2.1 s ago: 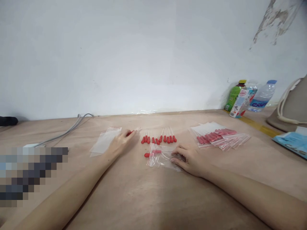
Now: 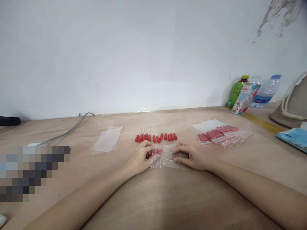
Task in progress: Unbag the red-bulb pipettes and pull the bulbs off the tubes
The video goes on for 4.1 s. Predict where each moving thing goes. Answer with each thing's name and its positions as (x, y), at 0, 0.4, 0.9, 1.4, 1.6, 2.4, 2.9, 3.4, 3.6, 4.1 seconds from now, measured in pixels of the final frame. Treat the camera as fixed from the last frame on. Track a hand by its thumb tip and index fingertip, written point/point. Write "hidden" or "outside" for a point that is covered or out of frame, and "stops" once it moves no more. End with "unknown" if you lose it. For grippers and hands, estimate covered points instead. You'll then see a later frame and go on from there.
pair of red-bulb pipettes: (158, 153) (152, 151) (124, 122) (133, 135) (133, 136) (136, 136) stops
clear zip bag: (167, 157) (168, 158) (167, 158) (167, 157) (167, 157) (167, 158) (165, 163) (160, 167) (144, 145) (109, 137)
left hand: (159, 155)/(160, 152) (152, 153)/(151, 152) (123, 125)/(122, 125) (137, 136)/(134, 137) (137, 138)/(134, 137) (139, 144)/(137, 130) (159, 168)/(164, 153) (153, 161)/(152, 160) (137, 139)/(138, 138) (114, 137)/(111, 132)
right hand: (176, 160)/(174, 156) (175, 161)/(174, 156) (176, 160)/(174, 157) (176, 160)/(174, 157) (176, 160)/(174, 157) (176, 161)/(174, 156) (177, 168)/(168, 155) (199, 135)/(203, 134) (199, 133)/(204, 133) (206, 127)/(209, 130)

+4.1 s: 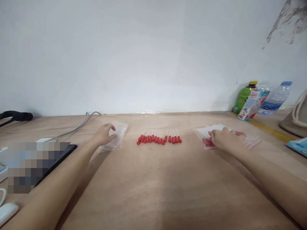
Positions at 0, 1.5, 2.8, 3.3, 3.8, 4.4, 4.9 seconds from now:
clear zip bag: (212, 137) (162, 170) (153, 175) (151, 174) (148, 173) (147, 169) (151, 165)
bunch of red-bulb pipettes: hidden (161, 163) (155, 167) (154, 165) (152, 163) (150, 160) (151, 160)
pair of red-bulb pipettes: hidden (165, 174) (153, 173) (154, 173) (151, 173) (151, 170) (153, 171)
left hand: (119, 136)/(117, 131) (161, 174)/(168, 154) (162, 160)/(167, 161) (158, 156)/(161, 161) (163, 161)/(163, 162) (155, 152)/(160, 153) (151, 173)/(152, 150)
right hand: (211, 132)/(214, 135) (175, 163)/(176, 165) (162, 161)/(169, 165) (171, 163)/(167, 164) (169, 161)/(168, 167) (172, 168)/(169, 170) unknown

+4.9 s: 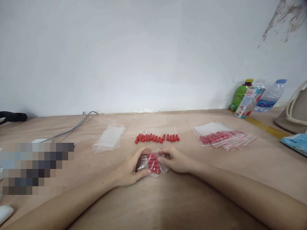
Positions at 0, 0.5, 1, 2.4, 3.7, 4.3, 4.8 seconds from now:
bunch of red-bulb pipettes: (149, 159) (150, 158) (152, 159) (170, 137) (159, 136) (156, 136) (156, 136)
pair of red-bulb pipettes: (151, 169) (151, 168) (151, 168) (150, 162) stops
left hand: (149, 172)/(150, 148) (149, 171)/(151, 151) (149, 171)/(151, 150) (149, 165)/(150, 150) (143, 144)/(139, 135) (143, 141)/(141, 131) (150, 167)/(155, 154)

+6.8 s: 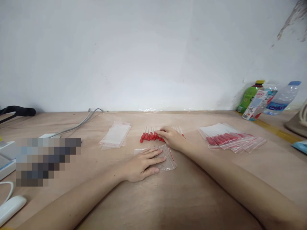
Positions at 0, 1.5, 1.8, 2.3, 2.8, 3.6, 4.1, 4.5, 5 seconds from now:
clear zip bag: (156, 158) (150, 147) (117, 130) (116, 134) stops
clear zip bag: (217, 135) (217, 135) (216, 135) (169, 158) (169, 163) (163, 167) (163, 167) (162, 167) (163, 165)
bunch of red-bulb pipettes: hidden hidden hidden (169, 152) (167, 159) (165, 165) (165, 165) (162, 164) (162, 160)
left hand: (158, 171)/(167, 159) (141, 137)/(140, 138) (111, 129)/(114, 127) (138, 132)/(139, 130) (163, 167)/(170, 162) (172, 158)/(178, 159) (173, 158)/(176, 159) (174, 158)/(175, 162) (172, 159)/(171, 161)
right hand: (161, 135)/(156, 133) (212, 136)/(214, 136) (213, 134)/(213, 134) (174, 159)/(171, 163) (182, 151)/(182, 154) (181, 160)/(181, 164) (181, 161)/(182, 166) (180, 160)/(177, 164) (183, 159)/(180, 164)

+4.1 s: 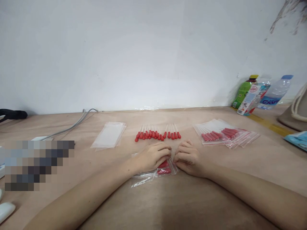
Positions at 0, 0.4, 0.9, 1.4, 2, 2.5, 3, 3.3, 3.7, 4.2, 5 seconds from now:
clear zip bag: (154, 167) (153, 166) (155, 164) (155, 161) (154, 159) (155, 160) (155, 161) (155, 160) (155, 160) (155, 159) (155, 157)
bunch of red-bulb pipettes: (160, 164) (157, 163) (157, 159) (156, 156) (157, 156) (157, 156) (159, 157) (162, 155) (167, 154) (169, 153) (175, 120)
pair of red-bulb pipettes: (159, 171) (157, 169) (157, 168) (157, 168) (158, 164) (158, 165) (159, 166) (158, 165) (157, 165) (158, 165) (157, 161)
left hand: (168, 157)/(171, 157) (168, 157)/(170, 160) (167, 158)/(166, 160) (158, 161)/(162, 149) (156, 167)/(159, 150) (156, 167)/(159, 151) (157, 167)/(160, 153) (156, 166)/(159, 152) (156, 166)/(160, 152) (156, 166)/(159, 152) (155, 164)/(157, 151)
right hand: (176, 159)/(177, 164) (175, 159)/(171, 162) (177, 157)/(174, 162) (173, 155)/(170, 158) (165, 158)/(164, 151) (168, 157)/(163, 156) (170, 162)/(166, 160) (173, 158)/(168, 156) (173, 162)/(161, 158) (177, 159)/(171, 149) (179, 121)/(179, 121)

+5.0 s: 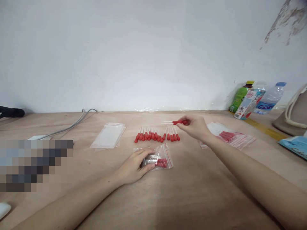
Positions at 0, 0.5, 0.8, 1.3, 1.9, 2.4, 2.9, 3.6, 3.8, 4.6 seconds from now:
clear zip bag: (154, 158) (154, 158) (154, 158) (154, 158) (154, 160) (153, 158) (152, 159) (152, 161) (151, 162) (150, 165)
bunch of red-bulb pipettes: (174, 122) (162, 133) (170, 122) (167, 134) (165, 134) (165, 134) (165, 134) (165, 134) hidden hidden
pair of red-bulb pipettes: (156, 163) (156, 163) (156, 163) (156, 163) (157, 163) (166, 149) (184, 118) (174, 132) (170, 134) (170, 134)
left hand: (154, 165)/(157, 152) (154, 165)/(157, 152) (154, 165)/(157, 152) (154, 165)/(157, 152) (154, 165)/(156, 152) (154, 167)/(157, 149) (154, 169)/(159, 161) (158, 173)/(167, 161) (158, 173)/(167, 162) (147, 155)/(146, 149)
right hand: (179, 123)/(179, 123) (160, 137)/(163, 140) (171, 124)/(168, 122) (167, 137)/(167, 137) (166, 171)/(165, 166) (171, 153)/(169, 146) (188, 119)/(185, 115) (173, 132)/(169, 130) (169, 139)/(167, 135) (188, 144)/(186, 142)

